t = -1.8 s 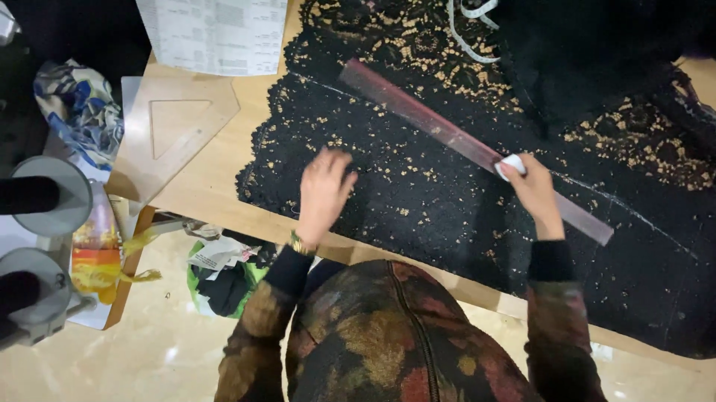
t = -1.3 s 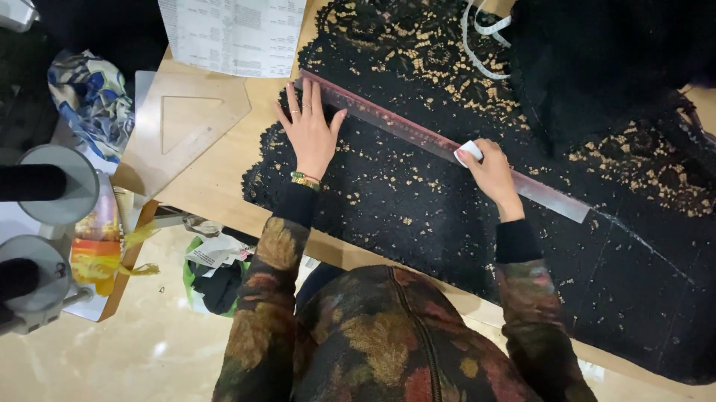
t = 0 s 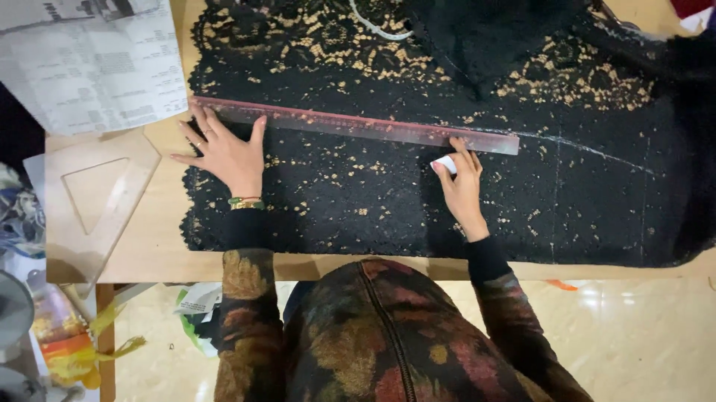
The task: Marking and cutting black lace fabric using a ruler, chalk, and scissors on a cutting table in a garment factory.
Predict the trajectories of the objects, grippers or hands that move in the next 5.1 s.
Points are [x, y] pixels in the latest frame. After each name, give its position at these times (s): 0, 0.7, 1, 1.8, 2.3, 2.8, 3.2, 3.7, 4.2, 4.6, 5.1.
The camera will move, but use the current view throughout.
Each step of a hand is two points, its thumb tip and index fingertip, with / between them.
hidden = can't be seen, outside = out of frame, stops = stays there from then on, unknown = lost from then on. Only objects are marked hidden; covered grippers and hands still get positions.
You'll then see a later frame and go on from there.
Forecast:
white tailor's chalk: [444, 165] [281, 101] [211, 87] [369, 112] [319, 101] [482, 121] [508, 123] [536, 142] [529, 142] [392, 111] [427, 119]
left hand: [269, 114]/[204, 110] [264, 118]/[203, 109] [265, 117]/[200, 105] [272, 112]/[210, 108] [389, 166]/[364, 131] [389, 168]/[370, 129] [411, 167]/[390, 138] [375, 150]/[348, 124] [377, 151]/[348, 126] [422, 175]/[404, 137] [422, 180]/[406, 135]
right hand: [433, 163]/[443, 163] [285, 105]/[284, 91] [211, 86]/[205, 79] [361, 111]/[357, 106] [318, 103]/[314, 96] [481, 122]/[471, 114] [515, 124]/[519, 120] [542, 139]/[537, 149] [533, 138]/[531, 144] [394, 110]/[395, 106] [427, 123]/[429, 123]

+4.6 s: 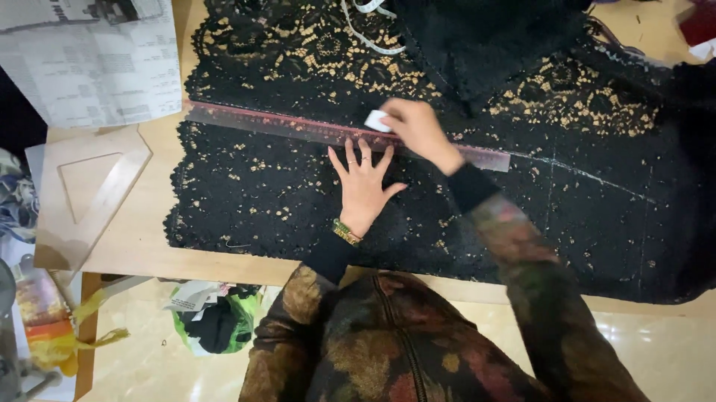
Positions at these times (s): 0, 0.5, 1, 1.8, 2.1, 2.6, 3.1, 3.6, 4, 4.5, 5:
long clear ruler with red edge: [349, 136] [346, 135] [347, 136] [342, 134] [345, 135] [346, 135] [346, 134] [350, 139] [345, 137] [364, 142] [377, 139]
white tailor's chalk: [378, 121] [412, 131] [483, 131] [432, 134] [361, 122] [459, 132] [392, 127] [304, 112] [420, 157] [424, 161] [445, 194]
left hand: [406, 186]/[389, 147] [406, 191]/[391, 144] [443, 199]/[428, 159] [438, 197]/[425, 150] [435, 197]/[424, 151] [405, 165]/[389, 149] [330, 135]/[279, 124] [331, 134]/[280, 123] [325, 135]/[277, 126] [245, 176]/[214, 169] [226, 145]/[206, 125]
right hand: [380, 120]/[381, 116] [412, 134]/[415, 134] [484, 129]/[484, 124] [430, 135]/[431, 134] [362, 125]/[367, 124] [462, 134]/[464, 128] [390, 126]/[393, 125] [308, 113]/[315, 112] [422, 158]/[429, 151] [424, 160]/[429, 160] [445, 192]/[446, 195]

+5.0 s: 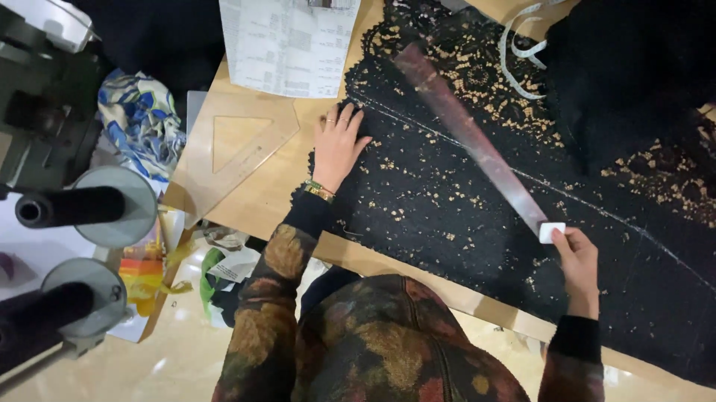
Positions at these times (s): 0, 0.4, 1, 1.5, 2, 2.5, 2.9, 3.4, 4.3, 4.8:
long clear ruler with red edge: [493, 165] [474, 167] [468, 153] [468, 151] [467, 150] [467, 152] [469, 162] [508, 200] [546, 295] [585, 333]
white tailor's chalk: [552, 232] [530, 195] [527, 169] [390, 94] [342, 76] [472, 148] [487, 175] [530, 235] [545, 333] [589, 368]
left hand: [370, 135]/[362, 113] [355, 121]/[346, 115] [377, 119]/[354, 96] [375, 111]/[351, 94] [375, 112]/[350, 96] [379, 114]/[351, 96] [391, 162]/[380, 142] [360, 128]/[340, 112] [408, 159]/[379, 127] [558, 329]/[574, 294]
right hand: [554, 231]/[551, 234] [532, 193]/[532, 199] [526, 166]/[530, 167] [390, 96]/[391, 93] [344, 78]/[348, 78] [473, 148]/[477, 148] [487, 176]/[494, 175] [534, 235]/[532, 240] [551, 329]/[546, 331] [594, 367]/[589, 369]

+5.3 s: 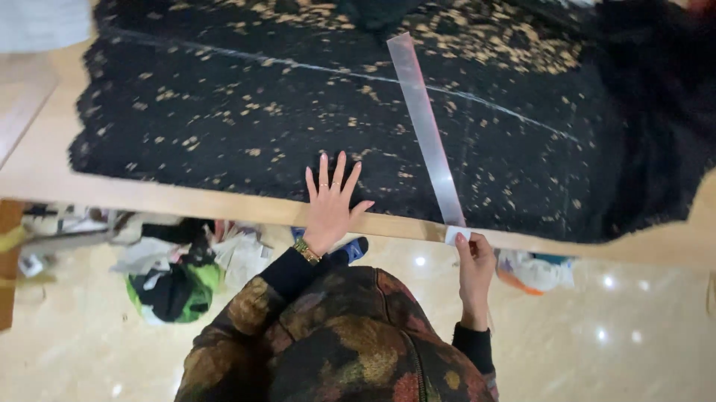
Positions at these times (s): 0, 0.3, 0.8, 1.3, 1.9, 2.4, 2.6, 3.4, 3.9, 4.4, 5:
long clear ruler with red edge: [443, 181] [409, 179] [347, 177] [307, 197] [306, 191] [299, 193] [299, 193] [313, 197] [376, 186] [544, 230] [551, 240]
white tailor's chalk: [456, 236] [435, 218] [374, 201] [341, 211] [338, 212] [331, 210] [331, 211] [340, 218] [404, 225] [540, 263] [547, 269]
left hand: [375, 200]/[361, 162] [324, 193]/[296, 160] [208, 193]/[168, 174] [220, 186]/[181, 162] [264, 189]/[258, 167] [259, 187]/[252, 166] [260, 188]/[253, 167] [281, 190]/[278, 168] [349, 176]/[323, 138] [553, 192]/[559, 150] [562, 189]/[571, 152]
right hand: [458, 232]/[457, 236] [434, 217]/[435, 220] [376, 200]/[379, 201] [339, 209]/[345, 210] [337, 211]/[344, 213] [331, 209]/[337, 212] [331, 210]/[337, 212] [339, 216]/[344, 220] [405, 222]/[407, 226] [542, 260]/[540, 264] [551, 264]/[546, 269]

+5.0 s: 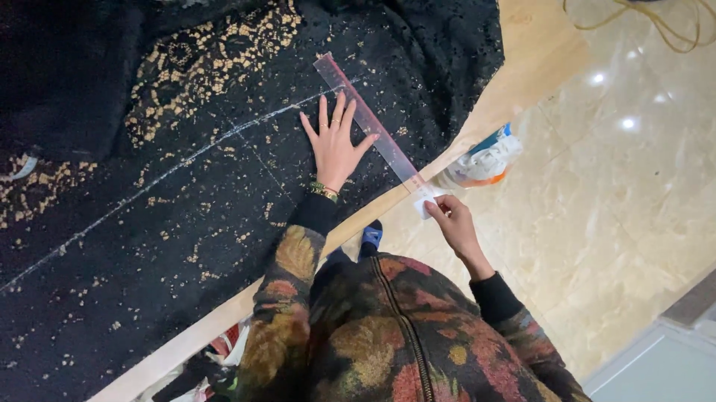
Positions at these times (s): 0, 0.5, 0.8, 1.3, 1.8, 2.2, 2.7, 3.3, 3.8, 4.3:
white tailor's chalk: [426, 205] [424, 206] [423, 205] [423, 205] [422, 202] [421, 201] [423, 199] [345, 107] hidden hidden
left hand: [376, 135]/[353, 101] [376, 134]/[352, 101] [375, 133]/[353, 101] [375, 132]/[352, 101] [373, 133]/[351, 101] [374, 132]/[351, 101] [366, 122]/[348, 105] [356, 104]/[347, 69] [348, 84]/[349, 75] [358, 113]/[345, 75]
right hand: [424, 201]/[428, 204] [424, 200]/[427, 204] [423, 200]/[426, 205] [423, 200]/[425, 205] [423, 197]/[425, 202] [422, 197]/[424, 202] [421, 195]/[425, 200] [348, 115]/[346, 92] [327, 96]/[328, 106] [381, 163]/[372, 159]

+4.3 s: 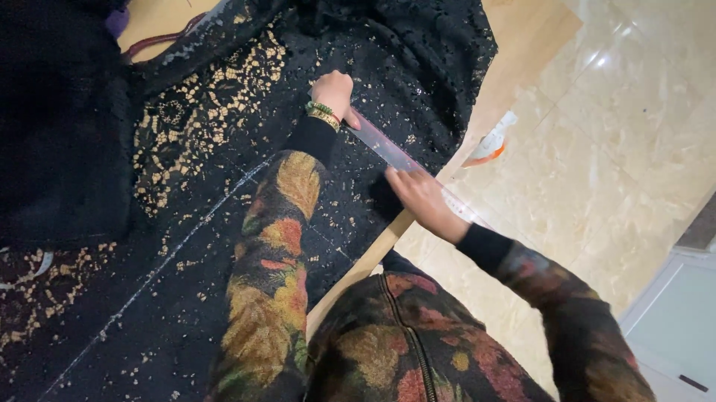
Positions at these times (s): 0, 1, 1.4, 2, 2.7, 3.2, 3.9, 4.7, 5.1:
long clear ruler with red edge: [431, 185] [405, 180] [286, 164] [359, 186] [381, 175] [378, 172] [382, 176] stops
white tailor's chalk: hidden [437, 232] [387, 247] [478, 172] [357, 104] [335, 101] [333, 102] [399, 164] [367, 141]
left hand: [362, 131]/[341, 95] [353, 123]/[321, 107] [355, 205]/[363, 200] [347, 184]/[322, 177] [382, 173]/[359, 166] [382, 173]/[358, 166] [385, 178]/[360, 171] stops
right hand: [401, 178]/[392, 177] [438, 230]/[441, 232] [386, 245]/[389, 245] [477, 166]/[475, 168] [354, 100]/[352, 96] [335, 96]/[330, 87] [332, 98]/[324, 89] [399, 157]/[387, 154] [370, 139]/[360, 132]

